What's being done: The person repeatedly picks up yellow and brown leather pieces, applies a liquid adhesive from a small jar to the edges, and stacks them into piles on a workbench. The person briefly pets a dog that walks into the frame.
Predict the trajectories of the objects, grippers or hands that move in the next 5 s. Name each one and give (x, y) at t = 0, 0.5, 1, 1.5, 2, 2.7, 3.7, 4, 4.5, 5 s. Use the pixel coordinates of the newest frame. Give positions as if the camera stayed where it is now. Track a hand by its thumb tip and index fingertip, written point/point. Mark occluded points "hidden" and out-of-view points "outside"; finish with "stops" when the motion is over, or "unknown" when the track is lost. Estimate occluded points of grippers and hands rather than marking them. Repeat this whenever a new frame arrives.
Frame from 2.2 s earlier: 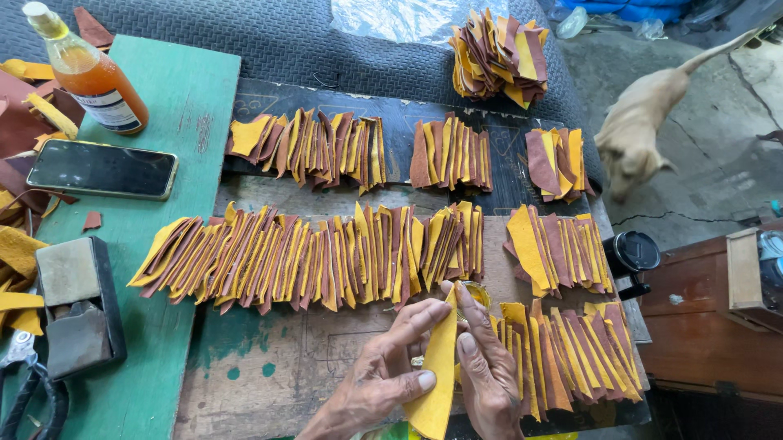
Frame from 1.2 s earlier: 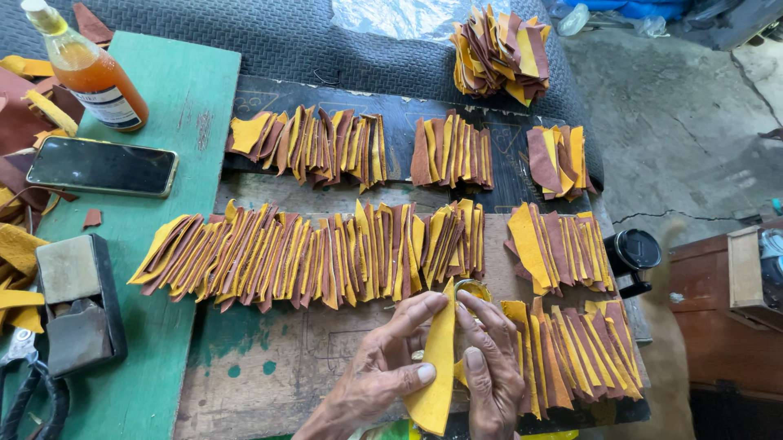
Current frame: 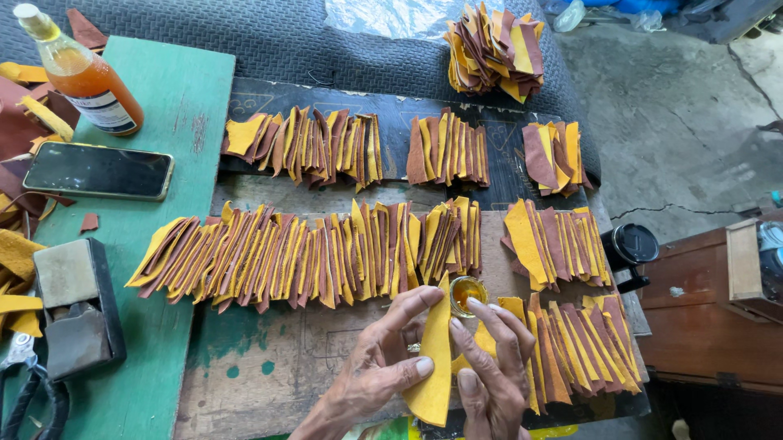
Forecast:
yellow leather piece: (432, 354) (434, 354) (431, 349) (424, 322) (427, 326) (414, 311) (405, 276) (398, 159) (410, 154) (413, 157)
left hand: (428, 369)/(439, 297) (431, 369)/(440, 298) (426, 363)/(434, 293) (431, 348)/(424, 278) (431, 350)/(429, 283) (423, 337)/(409, 264) (416, 297)/(392, 236) (392, 156)/(397, 128) (400, 146)/(410, 131) (401, 149)/(409, 136)
right hand: (470, 368)/(457, 324) (467, 367)/(456, 318) (468, 382)/(453, 344) (457, 377)/(456, 327) (458, 370)/(453, 321) (443, 381)/(442, 336) (450, 367)/(447, 330) (501, 349)/(500, 317) (509, 343)/(507, 317) (515, 339)/(514, 313)

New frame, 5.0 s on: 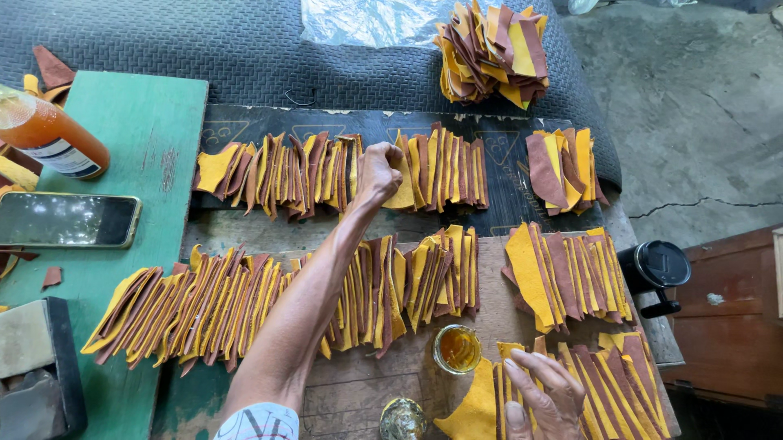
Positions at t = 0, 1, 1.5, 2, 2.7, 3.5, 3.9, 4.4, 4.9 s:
brown leather piece: (543, 171) (543, 171) (548, 168) (519, 156) (384, 367) (382, 406) (385, 417) (397, 438) (399, 438)
left hand: (390, 171)/(398, 157) (388, 173)/(394, 153) (386, 185)/(392, 164) (439, 222)/(431, 208) (382, 367)/(386, 308) (380, 407)/(385, 346) (379, 419)/(387, 352) outside/(409, 365) outside/(410, 364)
right hand: (512, 398)/(511, 365) (566, 201)/(593, 153) (560, 206)/(589, 159) (549, 210)/(593, 161) (498, 368)/(460, 341) (499, 380)/(463, 367) (496, 379)/(464, 367) (439, 422)/(435, 362) (439, 424)/(425, 379)

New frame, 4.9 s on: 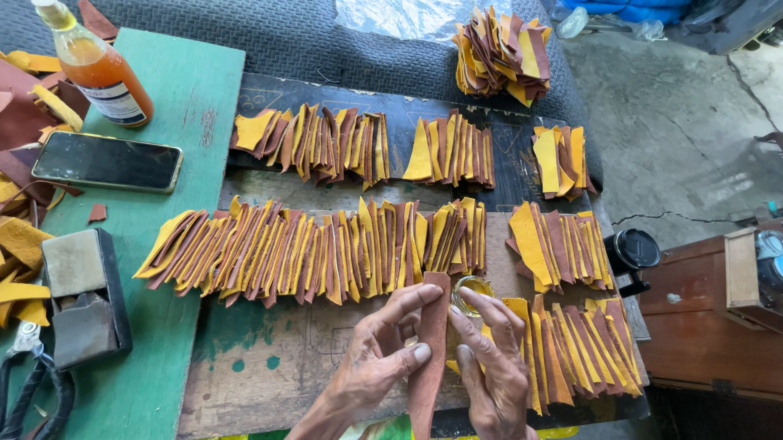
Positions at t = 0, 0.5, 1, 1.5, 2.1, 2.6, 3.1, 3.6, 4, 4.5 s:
brown leather piece: (429, 353) (434, 355) (431, 352) (429, 348) (426, 345) (423, 312) (425, 314) (423, 312) (417, 308) (423, 304)
left hand: (428, 353)/(439, 295) (434, 354)/(442, 295) (431, 351)/(438, 290) (432, 346)/(435, 286) (426, 343)/(425, 286) (432, 336)/(424, 273) (433, 335)/(425, 272) (429, 335)/(422, 269) (419, 331)/(419, 284) (431, 339)/(423, 272)
right hand: (462, 346)/(454, 303) (466, 339)/(457, 297) (472, 346)/(454, 323) (467, 352)/(453, 329) (475, 351)/(452, 337) (455, 361)/(456, 310) (460, 367)/(452, 317) (470, 357)/(448, 333) (498, 319)/(478, 308) (473, 354)/(461, 321)

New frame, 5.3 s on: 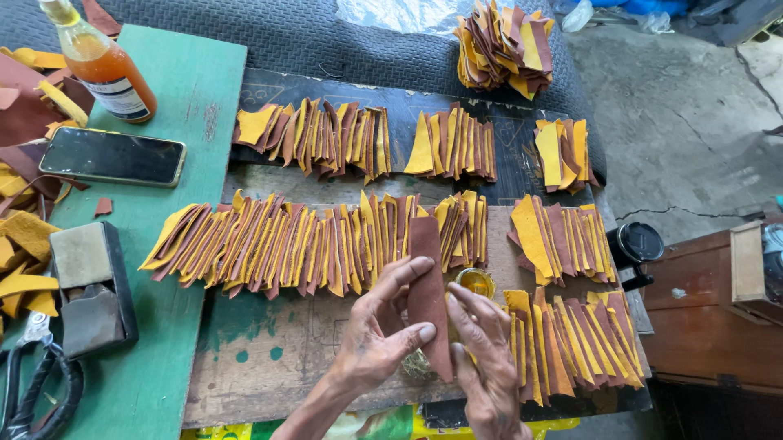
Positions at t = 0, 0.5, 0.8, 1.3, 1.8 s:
brown leather piece: (428, 297) (417, 287) (413, 283) (414, 285) (431, 303)
left hand: (437, 332)/(427, 263) (431, 324)/(416, 253) (425, 320)/(410, 250) (425, 317)/(410, 249) (437, 347)/(430, 266)
right hand: (458, 347)/(449, 300) (458, 360)/(446, 333) (456, 364)/(445, 341) (462, 360)/(445, 334) (466, 345)/(453, 300)

